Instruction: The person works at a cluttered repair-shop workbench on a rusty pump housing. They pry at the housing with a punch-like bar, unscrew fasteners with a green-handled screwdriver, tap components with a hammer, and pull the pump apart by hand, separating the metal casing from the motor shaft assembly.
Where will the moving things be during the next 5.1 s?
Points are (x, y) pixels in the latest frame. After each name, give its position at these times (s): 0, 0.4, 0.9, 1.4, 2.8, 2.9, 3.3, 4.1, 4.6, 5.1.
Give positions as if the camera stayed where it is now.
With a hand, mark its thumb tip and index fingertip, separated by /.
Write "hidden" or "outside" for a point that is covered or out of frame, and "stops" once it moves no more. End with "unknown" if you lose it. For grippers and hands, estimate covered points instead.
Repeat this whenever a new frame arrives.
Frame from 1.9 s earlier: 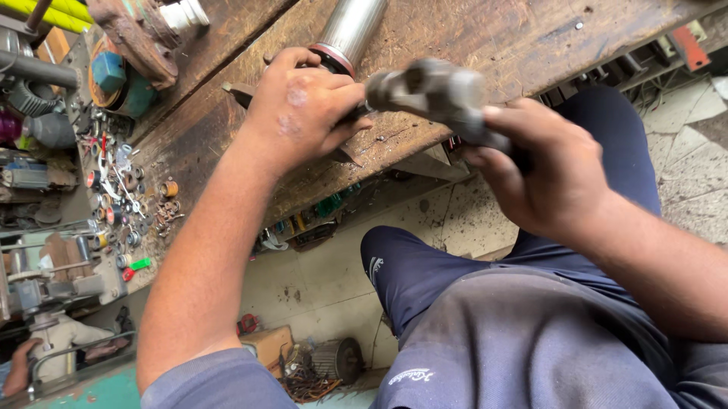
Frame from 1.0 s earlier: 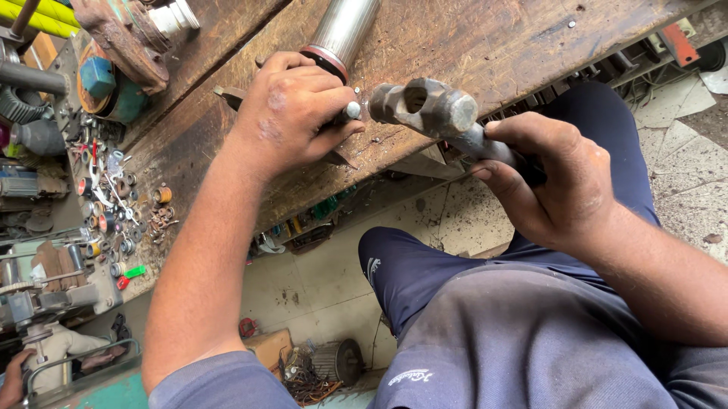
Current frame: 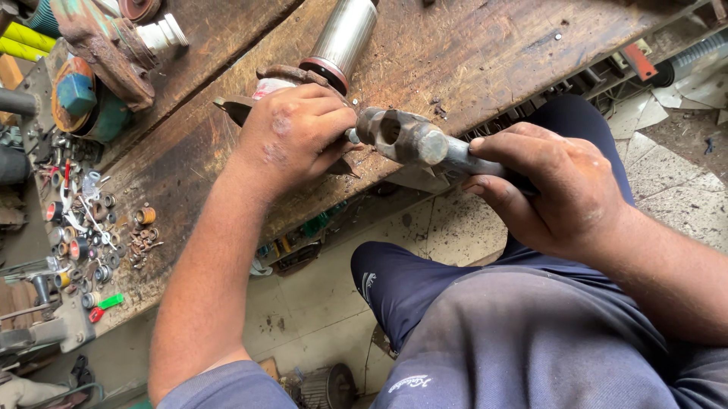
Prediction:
ball-peen hammer with steel handle: (449, 155) (459, 146) (441, 175) (424, 171) (482, 151) (479, 153) (464, 155) (496, 140) (505, 141) (498, 148)
steel chisel bar: (349, 135) (358, 131) hidden hidden (350, 124) (349, 125) (355, 125) (367, 124) (339, 130) (339, 136)
left hand: (346, 144)/(346, 126) (353, 142)/(352, 120) (352, 141)/(352, 122) (345, 139)/(349, 120) (364, 137)/(347, 116) (362, 137)/(348, 119) (359, 135)/(357, 119) (363, 132)/(356, 116) (356, 135)/(338, 127) (356, 139)/(339, 130)
right hand: (472, 187)/(480, 149) (474, 179)/(481, 142) (448, 196)/(441, 157) (448, 198)/(445, 162) (489, 179)/(514, 141) (486, 184)/(512, 148) (478, 184)/(502, 149) (509, 170)/(530, 138) (514, 173)/(544, 136) (506, 178)/(536, 142)

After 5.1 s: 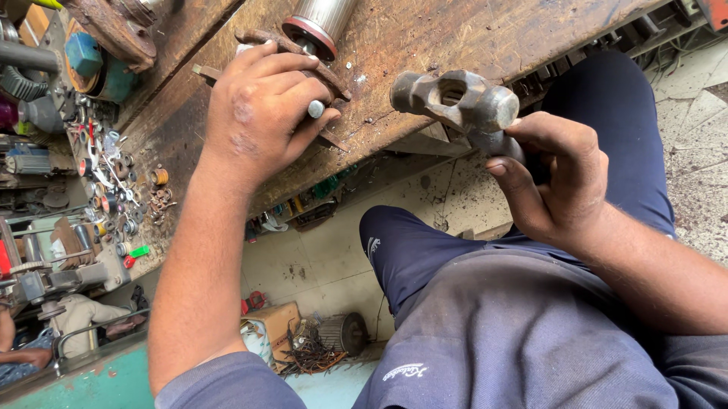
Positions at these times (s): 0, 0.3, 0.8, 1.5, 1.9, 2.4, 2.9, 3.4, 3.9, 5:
ball-peen hammer with steel handle: (487, 127) (484, 130) (464, 133) (472, 117) (457, 124) (451, 135) (454, 134) (457, 139) (513, 135) (668, 114)
steel chisel bar: (315, 109) (314, 111) (335, 106) (339, 100) (316, 103) (323, 112) (329, 109) (359, 131) (411, 219) (360, 71)
left hand: (334, 112)/(315, 102) (334, 113)/(313, 104) (334, 110)/(327, 92) (338, 109)/(328, 87) (333, 107)/(312, 98) (333, 111)/(318, 102) (327, 112)/(319, 101) (337, 113)/(341, 111) (423, 222)/(420, 204) (328, 94)/(339, 71)
right hand: (495, 161)/(528, 123) (493, 165)/(525, 125) (477, 165)/(502, 128) (463, 148)/(472, 114) (464, 156)/(494, 110) (461, 167)/(491, 122) (461, 165)/(495, 119) (466, 169)/(497, 124) (522, 165)/(537, 120) (666, 158)/(711, 114)

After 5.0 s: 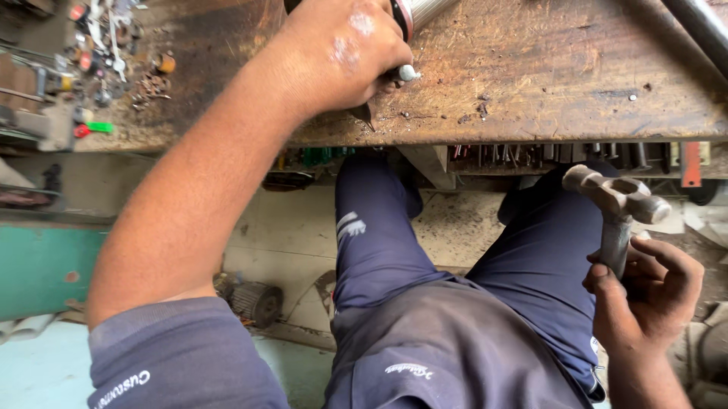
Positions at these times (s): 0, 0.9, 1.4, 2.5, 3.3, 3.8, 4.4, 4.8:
ball-peen hammer with steel handle: (615, 233) (455, 118) (458, 147) (435, 147) (531, 153) (501, 171) (475, 161) (434, 131)
steel chisel bar: (404, 74) (392, 79) (386, 93) (379, 89) (387, 84) (377, 94) (388, 86) hidden
left hand: (367, 78)/(387, 64) (383, 86)/(392, 71) (371, 93)/(381, 82) (371, 85)/(379, 79) (377, 89)/(382, 78) (370, 97)/(379, 84) (379, 87)/(386, 76) (385, 76)/(393, 70)
right hand: (599, 266)/(644, 247) (486, 165)/(497, 134) (463, 179)/(481, 155) (460, 194)/(468, 170) (522, 204)/(572, 182) (498, 207)/(533, 182) (473, 193)/(505, 168) (454, 178)/(455, 154)

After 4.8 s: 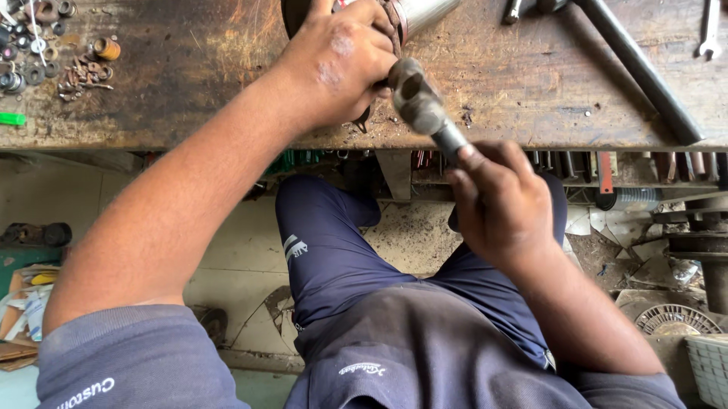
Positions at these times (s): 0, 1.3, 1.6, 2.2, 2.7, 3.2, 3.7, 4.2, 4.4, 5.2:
ball-peen hammer with steel handle: (446, 134) (499, 162) (481, 140) (462, 89) (582, 140) (569, 65) (558, 59) (557, 59) (558, 62) (543, 39)
steel chisel bar: hidden (374, 64) (385, 56) (373, 72) (357, 93) (451, 203) (496, 170) (494, 136) (493, 139) (476, 150)
left hand: (378, 83)/(386, 78) (374, 83)/(380, 68) (377, 75)/(382, 64) (383, 71)/(380, 61) (383, 102)/(383, 85) (458, 219)/(466, 209) (500, 186)/(510, 176) (499, 154)/(508, 139) (501, 159)/(504, 143) (499, 155)/(495, 133)
right hand: (460, 179)/(470, 155) (489, 193)/(527, 170) (480, 172)/(507, 150) (480, 133)/(498, 109) (564, 174)/(608, 151) (560, 93)/(586, 67) (548, 98)/(566, 78) (553, 95)/(563, 75) (553, 91)/(562, 69) (538, 81)/(550, 58)

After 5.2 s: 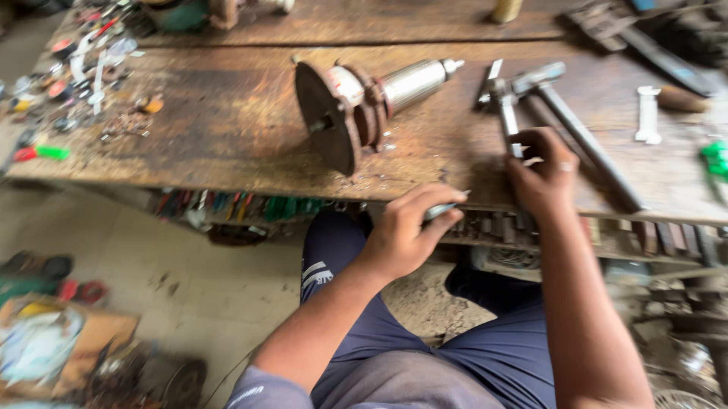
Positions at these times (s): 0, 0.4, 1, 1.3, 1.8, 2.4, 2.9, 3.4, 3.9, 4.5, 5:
ball-peen hammer with steel handle: (508, 123) (505, 160) (529, 157) stops
steel chisel bar: (441, 209) (398, 256) (378, 244) (473, 181) (383, 112) (381, 143) (384, 161) (391, 187) (404, 207) (380, 244) (378, 254)
rusty pump housing with rotor shaft: (366, 105) (366, 105) (366, 105) (366, 105) (354, 104) (355, 153) (361, 164) (374, 172) (381, 156) (389, 176) (384, 185)
left hand: (459, 214)/(458, 196) (393, 262)/(409, 246) (377, 255)/(383, 231) (336, 164)/(277, 101) (301, 56)/(315, 85) (300, 99)/(329, 124) (304, 116)/(339, 126) (308, 131)/(337, 140) (311, 108)/(328, 102) (335, 161)/(347, 89) (337, 131)/(333, 131)
right hand: (508, 156)/(516, 138) (515, 179)/(518, 159) (402, 257)/(395, 217) (457, 182)/(452, 166) (358, 117)/(374, 106) (352, 160)/(363, 148) (358, 181)/(368, 159) (365, 203)/(376, 183) (379, 209)/(390, 184) (374, 230)/(400, 208) (376, 243)/(397, 221)

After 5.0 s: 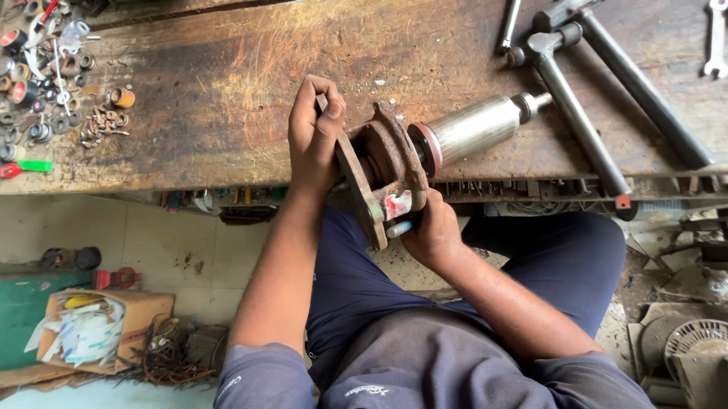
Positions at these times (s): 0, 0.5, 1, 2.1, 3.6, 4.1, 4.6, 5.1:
steel chisel bar: (400, 228) (401, 235) (487, 254) (553, 260) (462, 291) (459, 267) (461, 292) (501, 269)
rusty pump housing with rotor shaft: (400, 157) (410, 152) (387, 160) (392, 192) (386, 196) (392, 194) (395, 193) (389, 196)
left hand: (341, 108)/(336, 105) (372, 115)/(354, 97) (401, 186)/(377, 148) (392, 164)/(371, 161) (399, 159)/(379, 154) (397, 159)/(380, 154) (394, 156)/(376, 153) (400, 156)/(383, 151)
right hand: (397, 216)/(417, 192) (409, 231)/(415, 192) (452, 249)/(462, 209) (530, 256)/(522, 245) (451, 269)/(446, 263) (459, 273)/(457, 265) (454, 275)/(453, 265) (485, 282)/(514, 259)

